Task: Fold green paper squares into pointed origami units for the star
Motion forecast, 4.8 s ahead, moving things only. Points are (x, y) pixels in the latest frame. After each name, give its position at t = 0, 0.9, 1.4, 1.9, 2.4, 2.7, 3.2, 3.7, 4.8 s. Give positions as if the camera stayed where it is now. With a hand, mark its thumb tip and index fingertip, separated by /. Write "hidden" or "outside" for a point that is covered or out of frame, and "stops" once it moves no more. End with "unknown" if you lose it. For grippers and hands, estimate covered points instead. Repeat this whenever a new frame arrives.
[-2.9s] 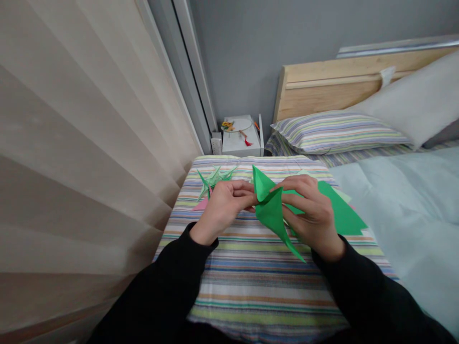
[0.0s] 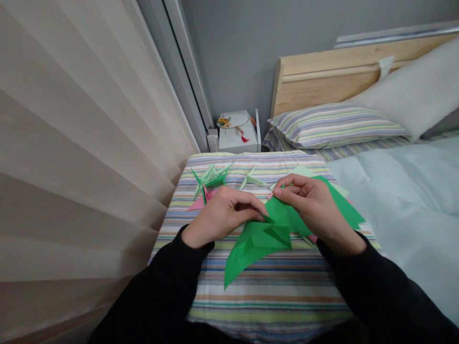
partly folded green origami paper: (263, 235) (258, 235) (254, 239) (255, 240) (257, 231) (257, 230) (261, 229) (271, 230) (266, 249)
left hand: (265, 215)/(269, 219) (255, 214)/(260, 223) (258, 223)/(263, 230) (258, 226)/(262, 234) (259, 214)/(262, 219) (258, 212)/(262, 218) (258, 212)/(261, 219) (264, 204)/(265, 207) (270, 204)/(257, 204)
right hand: (268, 192)/(276, 192) (264, 218)/(266, 192) (262, 223)/(273, 220) (261, 224)/(274, 225) (261, 205)/(271, 198) (262, 202)/(271, 199) (272, 182)/(277, 203) (264, 199)/(272, 207) (252, 217)/(264, 224)

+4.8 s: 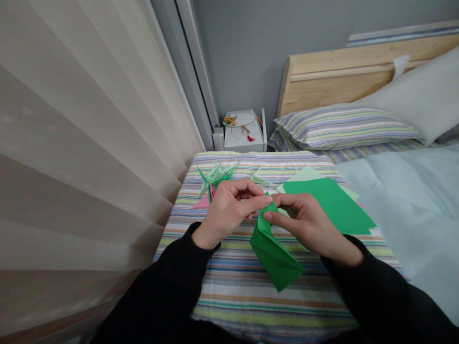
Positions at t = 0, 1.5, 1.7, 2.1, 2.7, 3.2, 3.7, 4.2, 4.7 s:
partly folded green origami paper: (273, 249) (274, 232) (275, 230) (271, 225) (276, 228) (278, 219) (276, 208) (275, 208) (274, 213)
left hand: (279, 204)/(265, 204) (282, 208)/(263, 212) (281, 204)/(261, 210) (278, 200)/(261, 206) (277, 193)/(260, 202) (260, 188)/(270, 190) (264, 192)/(258, 179) (260, 193)/(265, 190) (262, 198)/(263, 200)
right hand: (260, 216)/(271, 224) (262, 213)/(264, 221) (265, 208)/(268, 221) (264, 209)/(267, 216) (268, 208)/(268, 213) (272, 200)/(280, 199) (274, 195)/(273, 199) (275, 192)/(274, 198) (273, 196)/(273, 204)

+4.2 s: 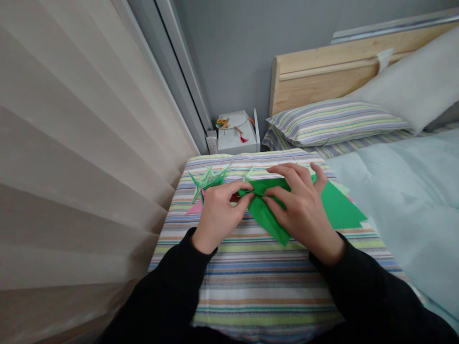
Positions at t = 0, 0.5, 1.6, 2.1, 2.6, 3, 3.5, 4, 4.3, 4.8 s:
partly folded green origami paper: (266, 208) (267, 213) (272, 222) (269, 230) (267, 234) (267, 223) (262, 222) (274, 204) (271, 209) (279, 212)
left hand: (251, 194)/(256, 191) (254, 199)/(255, 201) (259, 195)/(259, 196) (263, 196)/(258, 197) (266, 195)/(257, 199) (265, 198)/(256, 197) (263, 199)/(261, 200) (263, 199)/(263, 192) (255, 193)/(256, 192) (259, 196)/(258, 196)
right hand: (266, 193)/(265, 198) (264, 196)/(265, 204) (262, 201)/(261, 208) (260, 205)/(260, 212) (262, 202)/(263, 209) (266, 198)/(263, 202) (264, 202)/(267, 204) (263, 196)/(262, 202) (265, 194)/(265, 199) (264, 199)/(264, 204)

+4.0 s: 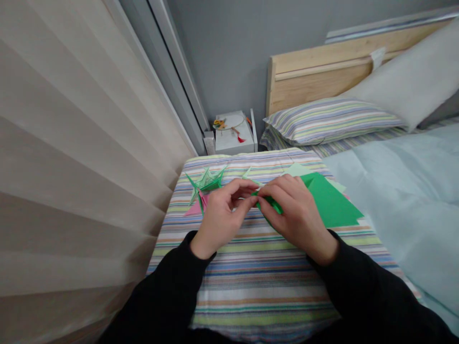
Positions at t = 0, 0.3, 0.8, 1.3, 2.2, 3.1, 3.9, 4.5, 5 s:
partly folded green origami paper: (271, 204) (268, 209) (276, 212) (274, 212) (264, 224) (267, 227) (269, 243) (263, 224) (259, 240)
left hand: (260, 199)/(260, 192) (252, 194)/(253, 192) (256, 197)/(255, 196) (259, 200)/(254, 203) (256, 195)/(250, 199) (262, 201)/(260, 196) (257, 199)/(256, 191) (248, 204)/(246, 184) (260, 208)/(254, 206)
right hand: (260, 196)/(259, 202) (262, 194)/(262, 199) (262, 199)/(261, 204) (256, 206)/(258, 205) (258, 200)/(256, 206) (256, 202)/(261, 202) (258, 203)/(260, 208) (270, 187)/(273, 194) (257, 204)/(263, 205)

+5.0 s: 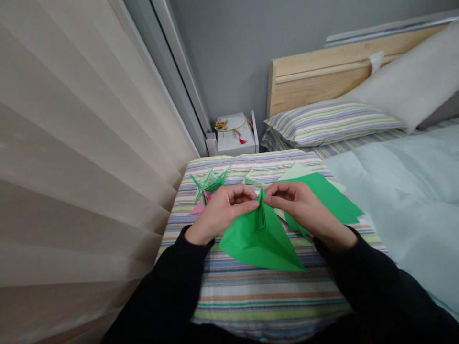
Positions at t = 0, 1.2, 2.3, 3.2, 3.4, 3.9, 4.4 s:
partly folded green origami paper: (262, 236) (267, 240) (273, 202) (273, 201) (274, 209) stops
left hand: (263, 206)/(257, 204) (267, 205)/(263, 198) (257, 189)/(248, 191) (261, 193)/(253, 195) (260, 197)/(256, 196) (260, 198)/(259, 199) (253, 191)/(253, 194)
right hand: (260, 201)/(266, 203) (258, 206)/(269, 199) (267, 203)/(270, 205) (261, 199)/(259, 196) (260, 199)/(258, 201) stops

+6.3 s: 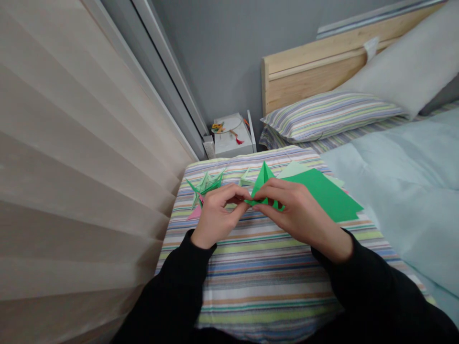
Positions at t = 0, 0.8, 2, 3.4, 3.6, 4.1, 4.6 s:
partly folded green origami paper: (265, 187) (270, 209) (265, 186) (259, 179) (259, 179) (256, 179) (262, 207)
left hand: (250, 200)/(251, 203) (249, 195)/(251, 201) (250, 196)/(248, 199) (250, 194)/(238, 193) (246, 193)/(238, 192) (241, 188)/(238, 187) (247, 195)/(247, 199)
right hand: (254, 205)/(252, 203) (257, 200)/(256, 206) (261, 196)/(262, 202) (265, 185)/(254, 183) (266, 185)/(255, 180) (266, 180)/(271, 169) (252, 204)/(253, 204)

